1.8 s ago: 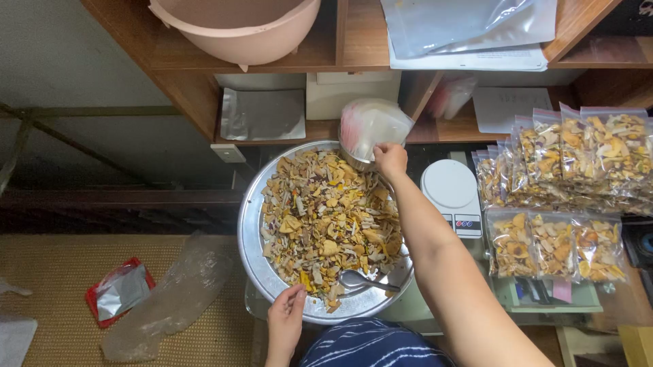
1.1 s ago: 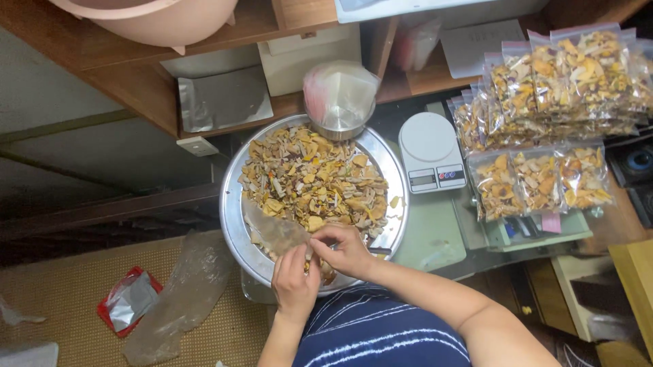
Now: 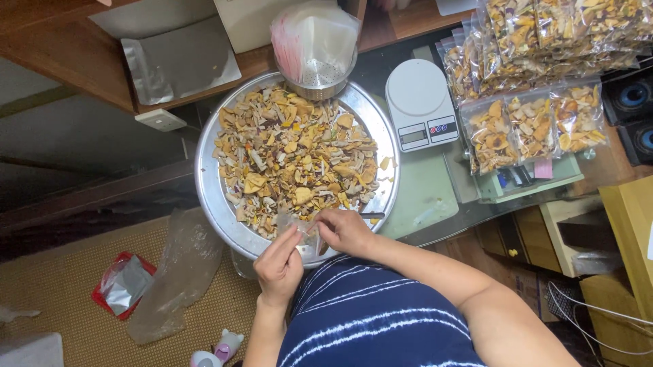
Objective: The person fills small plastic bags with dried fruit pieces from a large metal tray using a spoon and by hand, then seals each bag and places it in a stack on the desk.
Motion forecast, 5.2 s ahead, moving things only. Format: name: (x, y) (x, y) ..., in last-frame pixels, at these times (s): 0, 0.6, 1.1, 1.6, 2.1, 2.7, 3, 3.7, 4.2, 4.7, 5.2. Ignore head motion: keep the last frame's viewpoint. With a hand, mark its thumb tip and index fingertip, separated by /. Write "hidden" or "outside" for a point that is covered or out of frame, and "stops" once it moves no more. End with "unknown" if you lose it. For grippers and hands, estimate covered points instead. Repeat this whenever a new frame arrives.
small clear zip bag: (300, 232) (310, 243) (310, 245) (309, 251) (325, 240) (328, 237) stops
metal spoon: (362, 216) (347, 217) (344, 213) (395, 187) (387, 187) (371, 198) (360, 203) (385, 218) (360, 212) (363, 197) (342, 220)
left hand: (292, 244)/(299, 233) (291, 234)/(302, 231) (289, 238)/(300, 233) (287, 243)/(298, 238) (309, 231)/(318, 226) (315, 228)/(322, 221) (316, 228)/(322, 218) (309, 234)/(314, 220) stops
right hand: (323, 226)/(318, 222) (370, 205)/(381, 192) (356, 208)/(356, 203) (405, 177)/(404, 180) (396, 180)/(394, 182) (393, 189)/(387, 190) (381, 194)/(374, 195) (392, 201)/(393, 210) (375, 193)/(373, 196) (382, 184)/(377, 187) (353, 221)/(346, 217)

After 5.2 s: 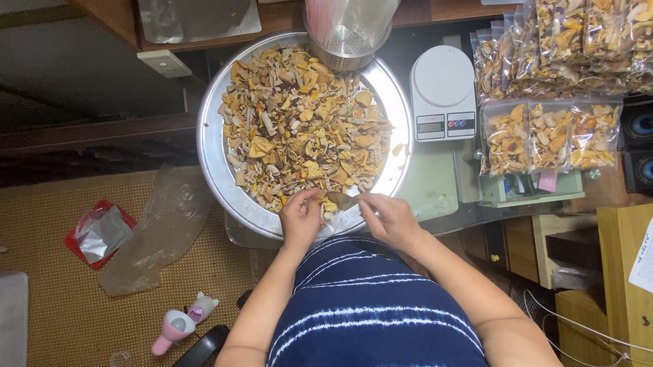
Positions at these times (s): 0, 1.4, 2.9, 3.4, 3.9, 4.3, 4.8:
metal spoon: (349, 201) (374, 174) (395, 164) (371, 175) (371, 181) (336, 205) (378, 203)
right hand: (362, 204)/(355, 199) (392, 169)/(383, 169) (406, 163)/(402, 164) (388, 170)/(384, 171) (391, 171)/(385, 171) (342, 212)/(334, 205) (395, 183)/(392, 193)

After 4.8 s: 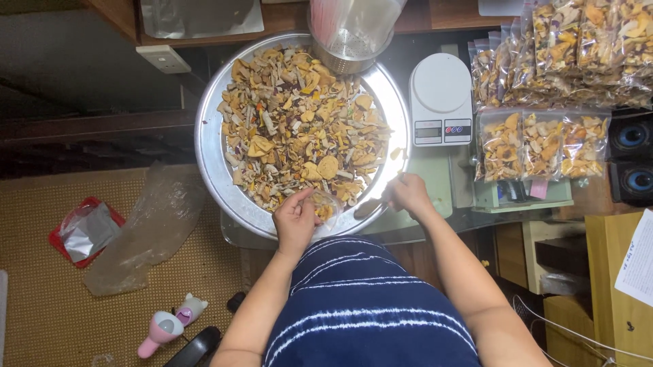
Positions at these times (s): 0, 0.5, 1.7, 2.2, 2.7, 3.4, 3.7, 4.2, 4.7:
small clear zip bag: (324, 210) (325, 210) (301, 213) (253, 222) (309, 217) (320, 208) (308, 218) (282, 215) (346, 184)
metal spoon: (375, 204) (361, 196) (358, 192) (362, 201) (356, 181) (337, 197) (375, 192) (378, 206) (442, 200)
left hand: (310, 204)/(313, 189) (308, 202)/(312, 190) (279, 202)/(278, 187) (224, 207)/(225, 184) (289, 200)/(286, 183) (304, 196)/(298, 178) (285, 196)/(280, 176) (252, 196)/(254, 166) (324, 190)/(306, 149)
right hand: (393, 184)/(389, 194) (383, 170)/(378, 173) (387, 191)/(379, 190) (380, 186)/(376, 194) (378, 168)/(371, 176) (356, 201)/(347, 194) (390, 183)/(384, 184) (362, 194)/(367, 172) (379, 193)/(373, 191)

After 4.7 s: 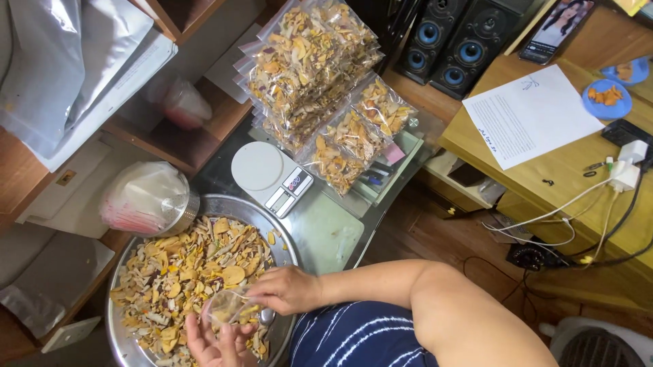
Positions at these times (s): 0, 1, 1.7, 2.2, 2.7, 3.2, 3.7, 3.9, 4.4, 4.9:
small clear zip bag: (233, 313) (287, 279) (292, 286) (289, 293) (274, 295) (273, 303) (277, 306) (277, 306) (281, 301) (280, 283)
left hand: (224, 332)/(189, 317) (264, 293)/(264, 288) (280, 292)/(272, 286) (274, 296)/(273, 294) (254, 319)/(248, 311) (247, 324)/(244, 319) (262, 320)/(261, 314) (268, 313)/(266, 307) (294, 316)/(282, 305) (287, 289)/(274, 286)
right hand: (254, 299)/(251, 300) (298, 275)/(290, 261) (279, 285)/(275, 280) (277, 292)/(275, 289) (279, 280)/(276, 279) (281, 289)/(280, 289) (280, 295)/(281, 293) (280, 293)/(280, 294) (273, 277)/(269, 277) (295, 283)/(291, 271)

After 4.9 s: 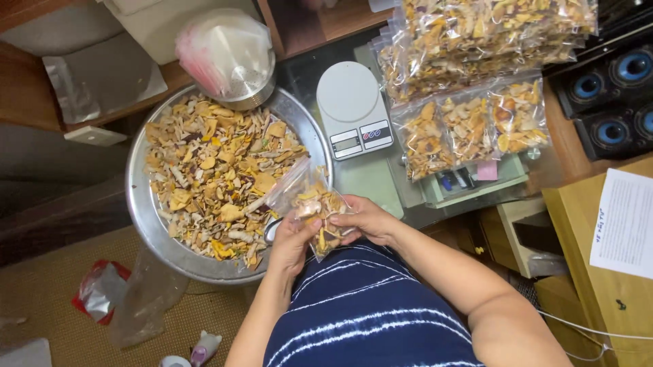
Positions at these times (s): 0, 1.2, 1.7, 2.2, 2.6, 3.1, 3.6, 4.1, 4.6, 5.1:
small clear zip bag: (314, 209) (437, 138) (446, 132) (438, 132) (444, 127) (433, 129) stops
small clear zip bag: hidden hidden hidden hidden hidden hidden (226, 49) (228, 35) (193, 46) (229, 213)
left hand: (322, 221)/(311, 210) (298, 216)/(306, 208) (298, 214)/(304, 207) (297, 216)/(304, 208) (274, 217)/(276, 210) (248, 250)/(248, 245) (254, 263)/(258, 257) (241, 268)/(243, 264) (211, 248)/(209, 241) (221, 247)/(222, 239)
right hand: (331, 221)/(330, 205) (445, 152)/(445, 145) (432, 124)/(448, 102) (415, 134)/(426, 109) (412, 131)/(430, 98) (345, 160)/(342, 146) (235, 87)/(248, 91) (219, 51)/(218, 60) (211, 55)/(215, 61) (222, 234)/(224, 229)

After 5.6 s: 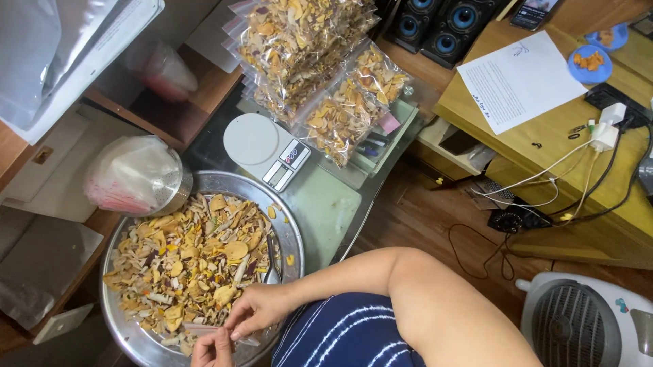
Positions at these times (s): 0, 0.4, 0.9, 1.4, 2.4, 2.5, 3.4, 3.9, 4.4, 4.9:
small clear zip bag: (219, 334) (222, 304) (229, 315) (261, 332) (275, 316) (276, 314) (274, 306) (276, 304) (271, 296) (269, 298)
metal spoon: (272, 265) (272, 265) (272, 265) (286, 265) (247, 184) (249, 188) (260, 203) (275, 222) (265, 232) (250, 244)
left hand: (221, 334)/(225, 340) (220, 344)/(222, 363) (237, 342)/(233, 322) (237, 336)/(238, 321) (254, 317)/(250, 300) (255, 316)/(250, 300) (253, 308)/(246, 291) (256, 305)/(248, 290) (255, 296)/(246, 282) (251, 302)/(242, 288)
right hand: (242, 339)/(231, 337) (251, 294)/(248, 299) (261, 292)/(259, 296) (284, 245)/(290, 234) (261, 180)/(254, 178) (261, 186)/(256, 183) (272, 200)/(266, 198) (281, 204)/(279, 207) (275, 208)/(271, 212) (263, 229)/(257, 231)

